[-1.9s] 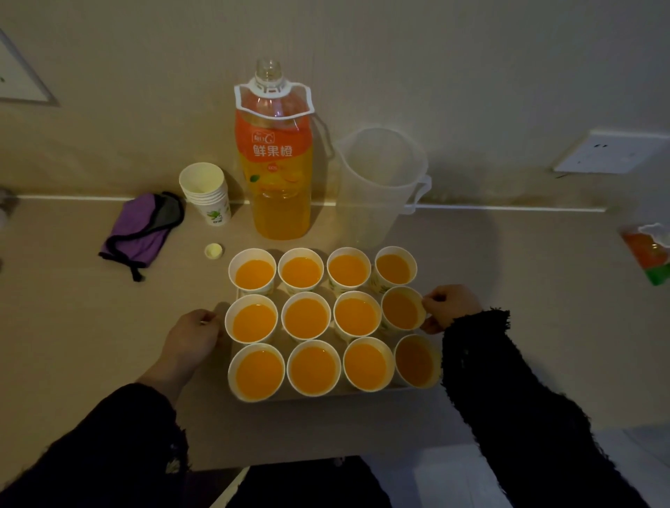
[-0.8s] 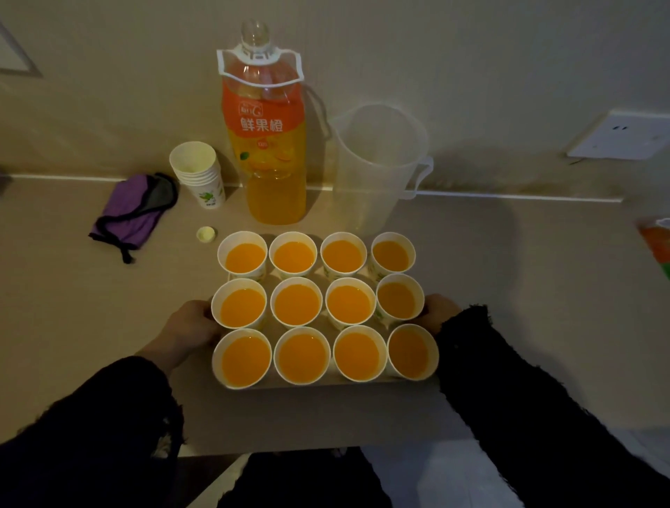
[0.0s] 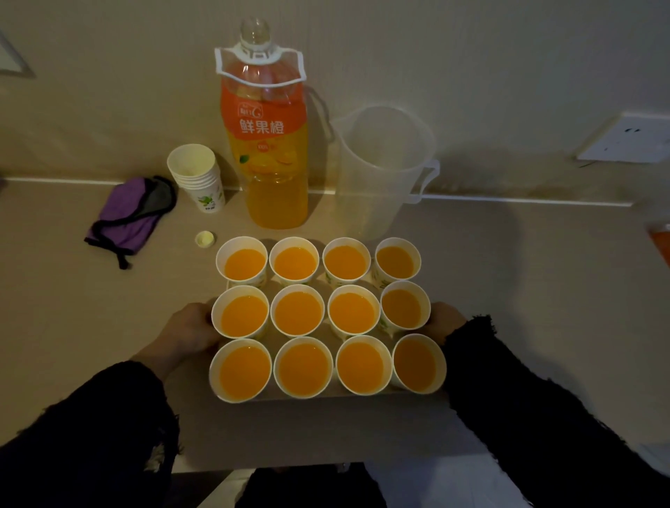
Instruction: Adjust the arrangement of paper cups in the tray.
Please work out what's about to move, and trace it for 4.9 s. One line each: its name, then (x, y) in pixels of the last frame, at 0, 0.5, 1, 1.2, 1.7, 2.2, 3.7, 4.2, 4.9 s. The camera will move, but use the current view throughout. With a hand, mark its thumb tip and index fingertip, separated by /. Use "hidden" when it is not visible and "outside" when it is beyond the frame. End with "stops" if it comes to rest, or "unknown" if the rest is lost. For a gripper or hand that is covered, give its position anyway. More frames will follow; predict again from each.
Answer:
left hand: (248, 329)/(231, 328) (236, 329)/(233, 326) (255, 339)/(244, 308) (250, 342)/(242, 310) (254, 335)/(241, 301) (224, 333)/(215, 309) (242, 326)/(234, 326) (242, 327)/(233, 329) (245, 327)/(237, 324)
right hand: (394, 330)/(407, 332) (394, 330)/(405, 330) (397, 327)/(407, 330) (399, 327)/(407, 330) (396, 326)/(406, 329) (397, 329)/(408, 328) (403, 323)/(415, 325) (395, 326)/(406, 325) (438, 290)/(442, 286)

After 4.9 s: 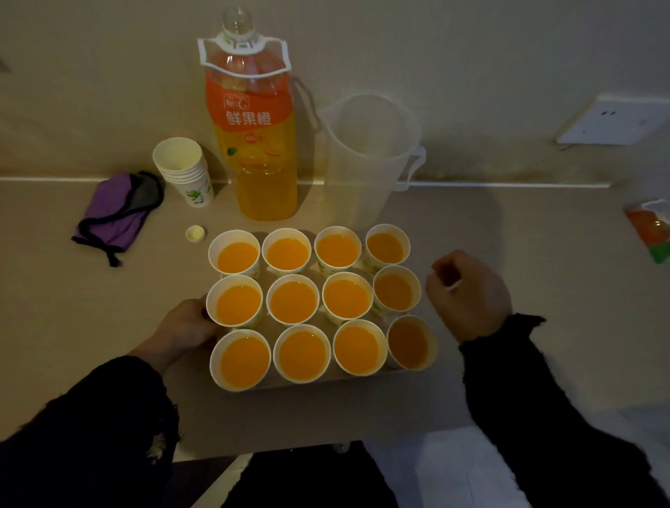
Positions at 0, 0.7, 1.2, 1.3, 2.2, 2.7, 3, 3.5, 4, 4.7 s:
left hand: (241, 318)/(233, 316) (238, 327)/(230, 315) (234, 330)/(228, 319) (235, 331)/(230, 319) (245, 324)/(226, 318) (239, 319)/(225, 316) stops
right hand: (427, 274)/(430, 269) (377, 363)/(414, 317) (385, 355)/(411, 316) (383, 356)/(413, 317) (396, 316)/(404, 312) (394, 309)/(399, 312) (397, 307)/(406, 311) (392, 307)/(402, 311) (389, 308)/(398, 305) (388, 301)/(393, 291)

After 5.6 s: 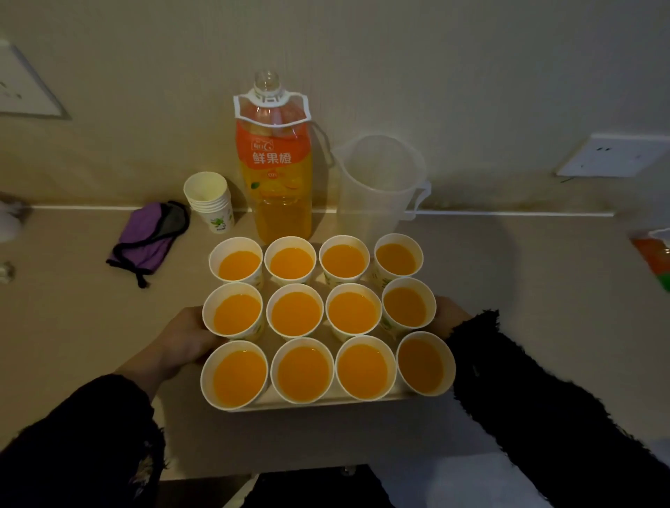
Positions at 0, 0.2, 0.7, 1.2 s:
tray of juice-filled paper cups: (325, 332) (325, 332) (346, 333) (397, 333)
paper cup of orange juice: (425, 363) (429, 369) (459, 373) (525, 373)
left hand: (250, 333)/(237, 329) (248, 332)/(236, 326) (265, 323)/(256, 319) (318, 324)/(311, 321)
right hand: (396, 317)/(400, 317) (399, 317)/(405, 321) (425, 315)/(435, 322) (461, 319)/(486, 330)

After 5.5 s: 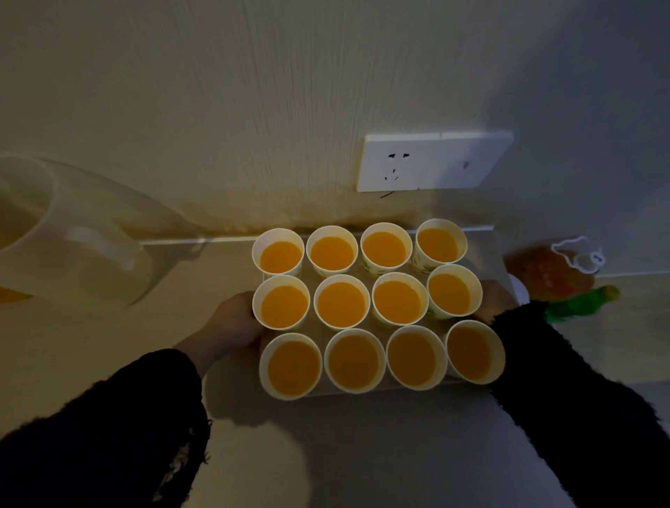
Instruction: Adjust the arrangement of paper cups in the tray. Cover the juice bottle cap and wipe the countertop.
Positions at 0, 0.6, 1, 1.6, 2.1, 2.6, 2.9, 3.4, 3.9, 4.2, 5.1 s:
tray of juice-filled paper cups: hidden hidden hidden (377, 305) (377, 303) (377, 300) (377, 297) (378, 297) (377, 291) stops
paper cup of orange juice: hidden hidden hidden (479, 331) (478, 329) (478, 327) (478, 324) (480, 323) (465, 324) stops

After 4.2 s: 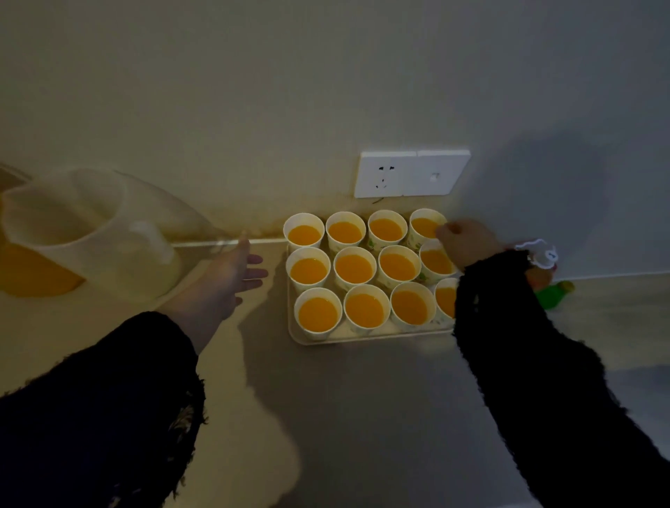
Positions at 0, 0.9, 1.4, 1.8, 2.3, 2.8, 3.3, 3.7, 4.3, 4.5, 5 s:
large orange juice bottle: (26, 262) (26, 262) (26, 262) (26, 262) (26, 262) (26, 262) (26, 262) (26, 262) outside outside outside
left hand: (247, 238)/(268, 264) outside outside outside outside outside outside outside outside outside outside
right hand: (440, 226)/(441, 238) (32, 340)/(50, 352) outside outside (9, 308)/(20, 314) outside outside outside outside outside outside

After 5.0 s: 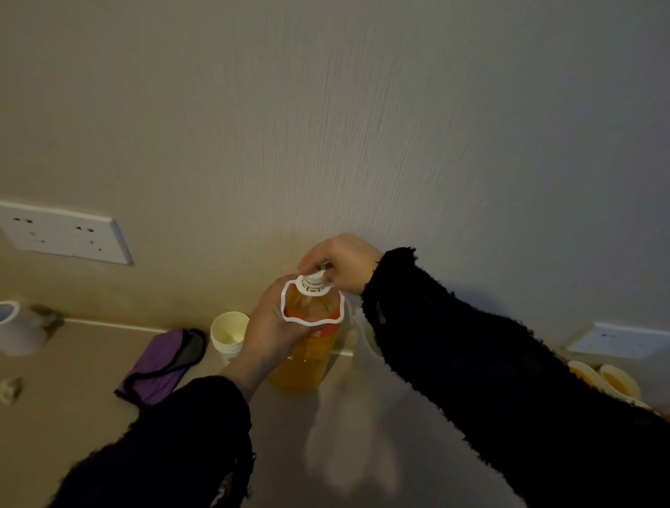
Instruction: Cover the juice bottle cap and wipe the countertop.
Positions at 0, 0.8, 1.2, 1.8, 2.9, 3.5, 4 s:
small white bottle cap: (315, 271) (305, 263) (309, 264) (316, 273) (333, 281) (354, 284) (359, 275)
large orange juice bottle: (308, 334) (300, 334) (303, 332) (304, 332) (316, 340) (326, 347) (327, 345)
left hand: (332, 313)/(313, 277) (324, 310)/(302, 272) (327, 308)/(304, 275) (325, 308)/(310, 276) (339, 328)/(314, 282) (366, 336)/(341, 287) (367, 341)/(345, 282)
right hand: (318, 278)/(300, 268) (292, 262)/(301, 252) (289, 265)/(307, 258) (305, 273)/(295, 271) (324, 285)/(313, 274) (338, 294)/(350, 280) (357, 285)/(344, 265)

